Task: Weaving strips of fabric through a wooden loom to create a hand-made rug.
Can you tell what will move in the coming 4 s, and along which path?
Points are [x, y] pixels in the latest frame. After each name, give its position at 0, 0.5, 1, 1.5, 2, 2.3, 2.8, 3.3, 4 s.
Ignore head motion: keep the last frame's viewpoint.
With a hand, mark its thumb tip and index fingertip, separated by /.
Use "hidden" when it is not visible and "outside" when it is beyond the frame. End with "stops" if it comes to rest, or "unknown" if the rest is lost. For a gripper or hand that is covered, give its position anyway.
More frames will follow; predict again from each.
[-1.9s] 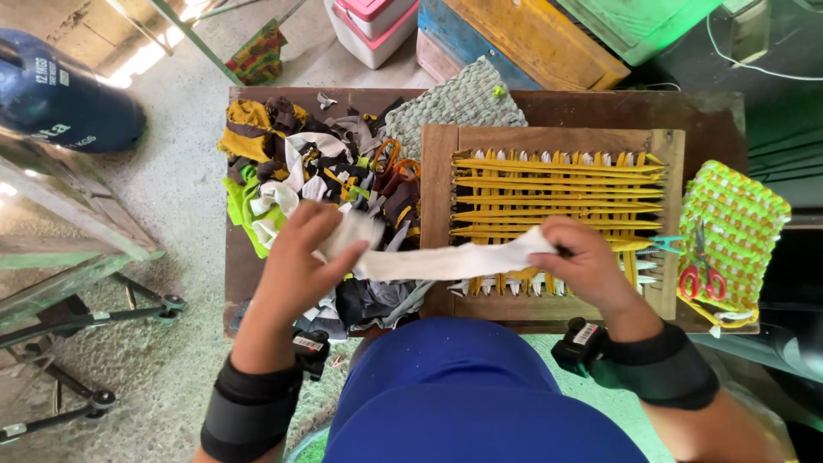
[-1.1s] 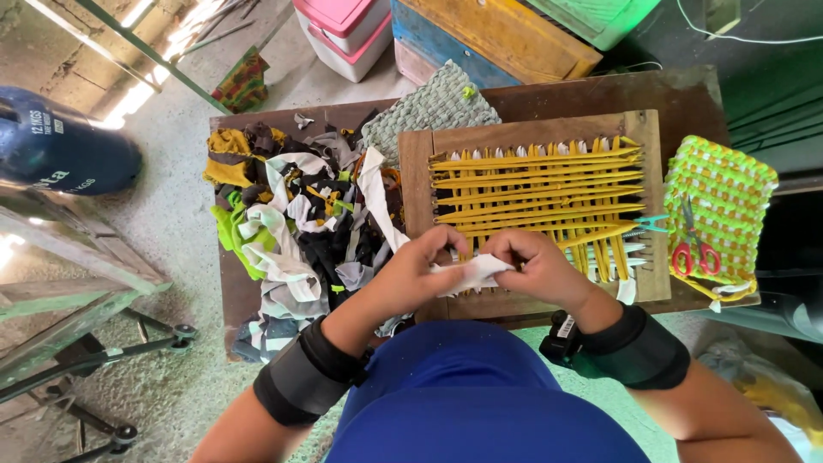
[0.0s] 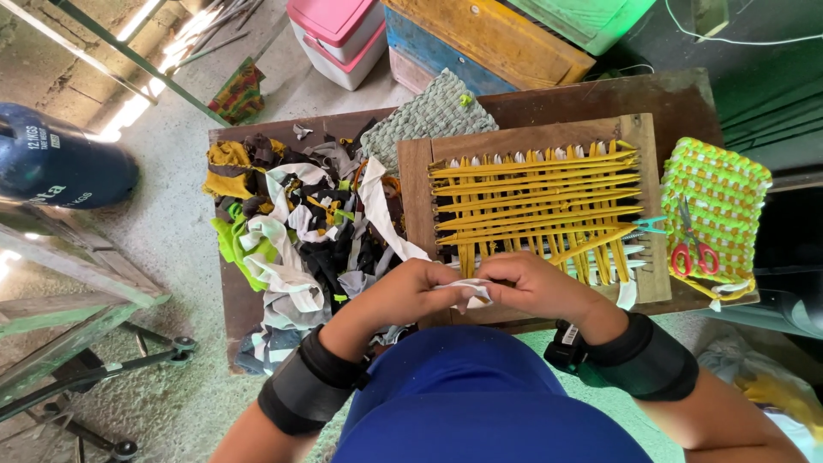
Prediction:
long white fabric strip: [388, 231] [290, 247] [339, 257] [329, 248] [295, 241] [285, 233] [303, 241] [347, 252] [359, 255]
large scissors with amber handles: [369, 188] [369, 188] [369, 188] [369, 188] [352, 174] [387, 175] [458, 177] [498, 230] [493, 252]
yellow fabric strip: [581, 247] [565, 246] [563, 240] [555, 238] stops
left hand: [463, 294]/[464, 301] [300, 299]/[307, 276] [414, 283]/[423, 286] [396, 264]/[390, 252] [358, 260]/[350, 248] [347, 258]/[336, 248] [375, 282]/[374, 271] [467, 275]/[465, 256] [462, 281]/[461, 270]
right hand: [483, 293]/[486, 293] [485, 272]/[483, 263] [467, 265]/[465, 250] [405, 257]/[405, 251] [377, 197]/[372, 193] [378, 187]/[377, 185] [516, 203]/[514, 181] [484, 276]/[482, 258] [483, 279]/[484, 267]

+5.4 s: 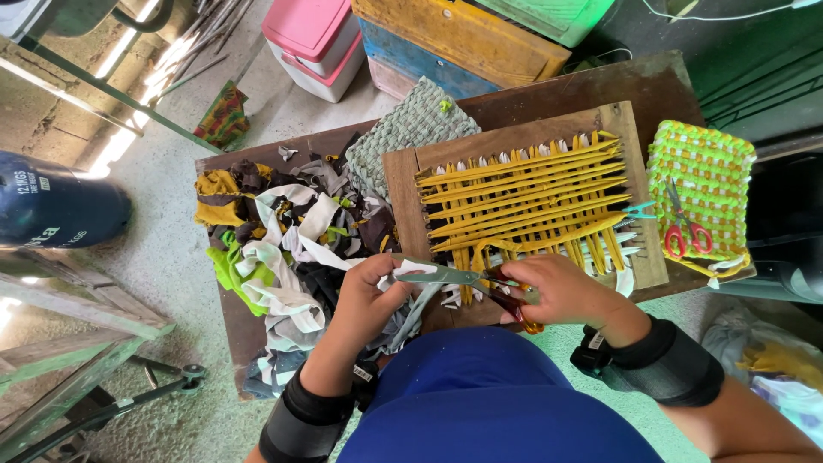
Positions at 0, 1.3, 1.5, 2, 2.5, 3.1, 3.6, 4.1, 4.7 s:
left hand: [410, 284]/[416, 272] [408, 285]/[409, 272] [402, 287]/[403, 270] [409, 293]/[416, 275] [415, 284]/[413, 270] [424, 282]/[418, 272] [423, 284]/[417, 273] [424, 289]/[423, 279] [426, 295]/[435, 285]
right hand: [502, 324]/[509, 290] [513, 323]/[514, 288] [518, 317]/[522, 294] [524, 326]/[527, 305] [523, 330]/[525, 308] [524, 330]/[516, 308] [528, 329]/[512, 309] [522, 334]/[517, 312] [518, 335]/[514, 314]

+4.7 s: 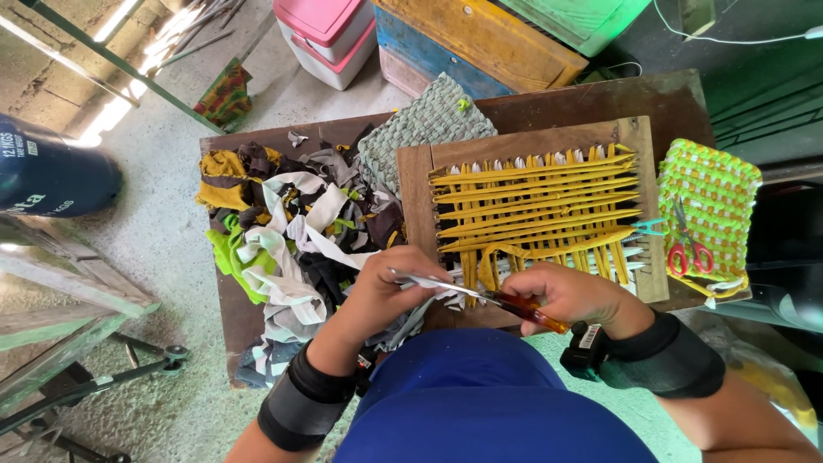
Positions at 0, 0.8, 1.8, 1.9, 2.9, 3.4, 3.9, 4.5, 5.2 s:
long white fabric strip: [337, 253] [327, 247] [425, 276] [418, 273] [365, 261] [356, 256] [352, 253] [362, 259] [360, 258]
large scissors with amber handles: [489, 296] [505, 211] [556, 212] stops
yellow fabric strip: [556, 250] [556, 250] [556, 250] [556, 250] [566, 242] [560, 240] [557, 241] [559, 235] [563, 232]
left hand: [435, 291]/[445, 281] [376, 264]/[373, 256] [417, 259]/[434, 242] [391, 270]/[405, 255] [446, 277]/[436, 280] [451, 250]/[443, 243] [435, 246]/[435, 237] [460, 227]/[470, 206] [453, 226]/[455, 219]
right hand: [522, 337]/[518, 315] [531, 258]/[536, 242] [477, 265]/[475, 257] [484, 260]/[483, 252] [485, 272]/[483, 268] [471, 255]/[466, 245] [459, 256]/[464, 254] [464, 221]/[451, 215] [468, 241]/[472, 219]

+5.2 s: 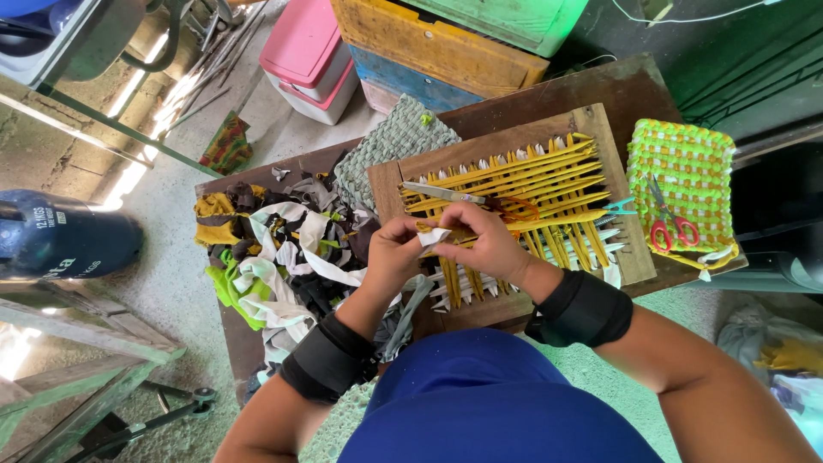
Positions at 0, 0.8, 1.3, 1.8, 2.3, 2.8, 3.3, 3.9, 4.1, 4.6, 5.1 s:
long white fabric strip: [342, 274] [342, 268] [338, 267] [339, 266] [336, 267] [338, 266] [345, 265] [347, 266] [347, 267] [349, 265] [351, 258]
left hand: [430, 234]/[431, 226] [439, 259]/[444, 251] [436, 237]/[424, 235] [439, 235]/[433, 233] [427, 219]/[426, 217] [429, 235]/[428, 228] [450, 273]/[468, 257] [457, 247]/[455, 237] [453, 235]/[455, 227] [459, 250]/[456, 243] [458, 242]/[457, 233]
right hand: [439, 245]/[441, 224] [448, 223]/[452, 227] [456, 242]/[449, 233] [443, 243]/[445, 230] [444, 250]/[447, 243] [454, 254]/[455, 250] [463, 242]/[455, 246] [460, 269]/[460, 256] [463, 256]/[462, 248] [470, 249]/[474, 245] [470, 233]/[470, 241]

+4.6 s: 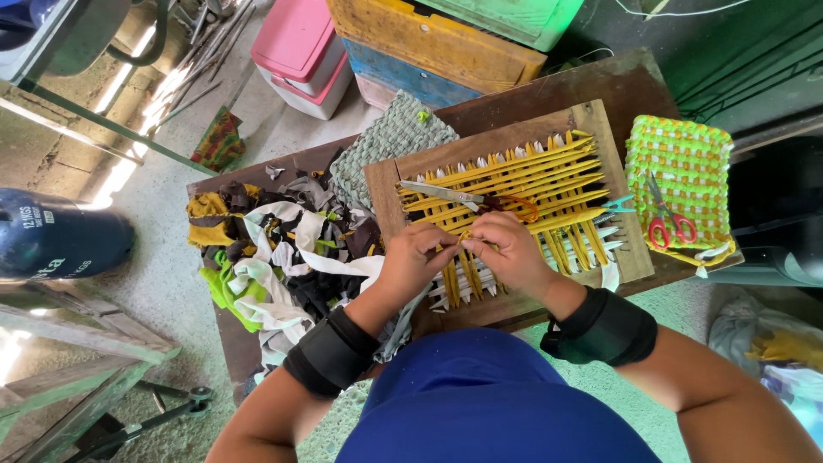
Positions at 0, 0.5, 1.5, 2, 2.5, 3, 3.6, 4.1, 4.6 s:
left hand: [456, 249]/[452, 242] [454, 242]/[453, 232] [454, 242]/[458, 235] [453, 241]/[456, 230] [461, 245]/[454, 237] [455, 251]/[450, 244] [441, 251]/[435, 244] [452, 263]/[447, 257] [458, 262]/[447, 268]
right hand: [466, 248]/[471, 244] [466, 232]/[466, 240] [469, 240]/[474, 233] [473, 240]/[468, 240] [475, 243]/[467, 239] [467, 265]/[465, 254] [458, 272]/[462, 262] [460, 282]/[455, 272] [463, 280]/[460, 272]

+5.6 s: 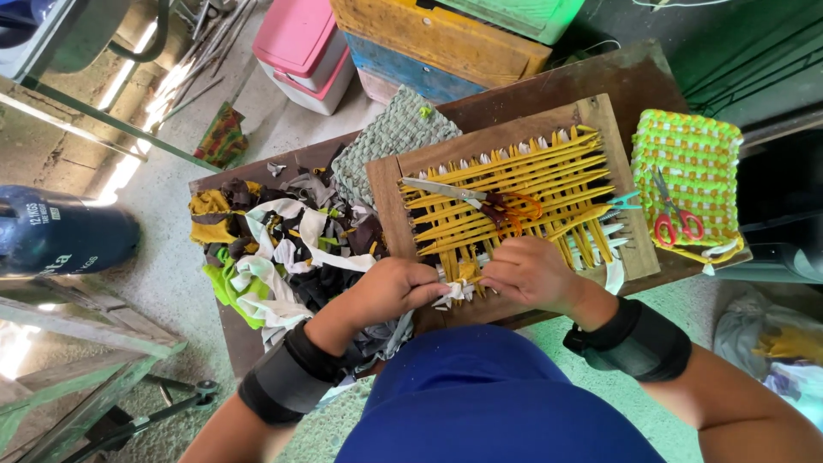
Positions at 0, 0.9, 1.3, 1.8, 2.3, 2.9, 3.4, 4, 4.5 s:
long white fabric strip: [345, 261] [343, 255] [343, 258] [340, 255] [333, 253] [335, 256] [334, 257] [326, 261] [327, 264]
large scissors with amber handles: [478, 197] [478, 192] [489, 200] [500, 239] [489, 243] [476, 249] [472, 258] [452, 263] [436, 261]
yellow fabric strip: [556, 234] [494, 250] [489, 248] [520, 219] [519, 219] [516, 221] [516, 228] [504, 234] [520, 229]
left hand: [446, 293]/[427, 294] [432, 280]/[438, 267] [414, 274]/[430, 263] [424, 259]/[426, 250] [407, 232]/[413, 228] [414, 243]/[413, 236] [415, 242]/[414, 242] [390, 253]/[391, 254] [385, 273]/[386, 272]
right hand: [481, 284]/[492, 274] [508, 222]/[505, 201] [515, 217]/[512, 200] [526, 280]/[511, 232] [515, 286]/[504, 233] [498, 287]/[490, 235] [495, 299]/[477, 255] [481, 295]/[461, 257] [466, 297]/[444, 261]

